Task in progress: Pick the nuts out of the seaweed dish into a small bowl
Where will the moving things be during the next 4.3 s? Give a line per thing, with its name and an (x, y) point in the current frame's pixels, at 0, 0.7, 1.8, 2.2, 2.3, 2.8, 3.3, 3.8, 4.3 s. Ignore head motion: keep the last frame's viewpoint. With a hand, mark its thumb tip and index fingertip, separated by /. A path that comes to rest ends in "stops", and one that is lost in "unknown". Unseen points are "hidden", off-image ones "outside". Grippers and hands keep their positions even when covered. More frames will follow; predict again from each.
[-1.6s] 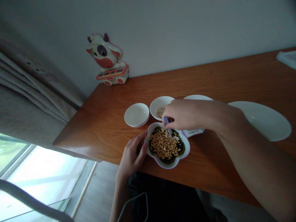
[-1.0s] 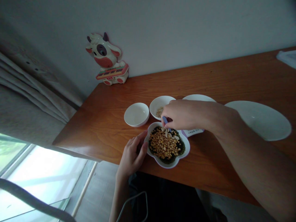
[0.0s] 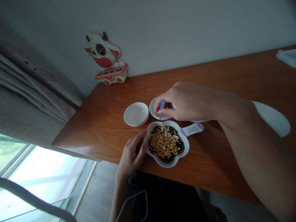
small lavender-handled spoon: (161, 109) (162, 108) (168, 129) (165, 114) (165, 106) (164, 106) (165, 106) stops
right hand: (161, 110)/(157, 111) (162, 110)/(161, 111) (170, 128)/(170, 132) (165, 114)/(161, 117) (166, 108)/(161, 109) (165, 107)/(161, 106) (167, 107)/(162, 107) stops

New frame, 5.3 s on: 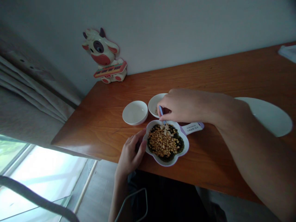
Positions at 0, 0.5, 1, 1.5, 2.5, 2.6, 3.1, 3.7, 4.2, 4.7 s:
small lavender-handled spoon: (162, 115) (161, 118) (161, 118) (162, 118) (160, 105) (159, 106) (163, 117) stops
right hand: (162, 116)/(166, 117) (159, 120)/(163, 118) (163, 119)/(165, 121) (164, 118)/(163, 120) (159, 104)/(160, 105) (158, 107)/(158, 107) (164, 117)/(165, 119) (163, 119)/(164, 119) (160, 121)/(163, 119) (161, 121)/(163, 119)

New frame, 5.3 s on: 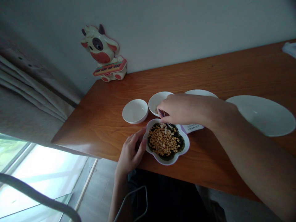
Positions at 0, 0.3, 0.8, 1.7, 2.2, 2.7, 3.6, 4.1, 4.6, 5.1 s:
small lavender-handled spoon: (162, 117) (165, 117) (163, 117) (159, 111) (160, 103) (163, 90) (158, 102) (159, 115) (159, 116) (159, 117)
right hand: (163, 119)/(165, 118) (167, 118)/(167, 119) (165, 117)/(166, 118) (158, 111)/(156, 112) (159, 104)/(158, 103) (163, 92)/(159, 91) (156, 105)/(155, 106) (159, 116)/(158, 116) (156, 121)/(159, 117) (156, 123)/(159, 117)

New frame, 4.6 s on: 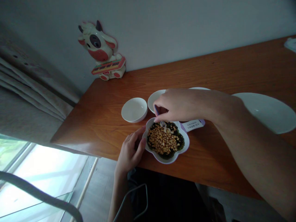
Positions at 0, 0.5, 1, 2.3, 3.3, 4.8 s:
small lavender-handled spoon: (158, 114) (158, 116) (157, 117) (157, 116) (166, 85) (165, 116)
right hand: (155, 120)/(159, 115) (155, 122)/(158, 115) (156, 122)/(159, 119) (159, 120)/(157, 121) (167, 87)/(161, 87) (166, 120)/(166, 118)

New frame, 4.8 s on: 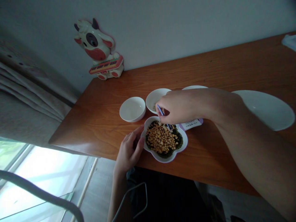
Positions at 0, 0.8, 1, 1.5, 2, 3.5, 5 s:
small lavender-handled spoon: (163, 115) (161, 115) (161, 114) (158, 111) (153, 91) (154, 113) (153, 114)
right hand: (164, 119)/(164, 117) (162, 117)/(165, 118) (163, 118)/(165, 118) (159, 115)/(158, 115) (152, 97)/(147, 93) (155, 113)/(158, 116) (151, 118)/(154, 114)

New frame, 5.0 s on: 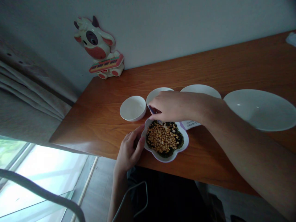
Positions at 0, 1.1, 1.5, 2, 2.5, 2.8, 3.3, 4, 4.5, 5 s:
small lavender-handled spoon: (154, 113) (156, 112) (157, 111) (155, 113) (156, 113) (155, 113) (154, 103) (160, 88) (166, 109) (173, 122)
right hand: (151, 117)/(154, 114) (157, 112)/(158, 113) (158, 111)/(159, 113) (156, 114)/(158, 114) (159, 115)/(161, 117) (158, 115)/(159, 117) (155, 102)/(151, 103) (158, 88)/(156, 87) (163, 109)/(162, 112) (174, 123)/(169, 123)

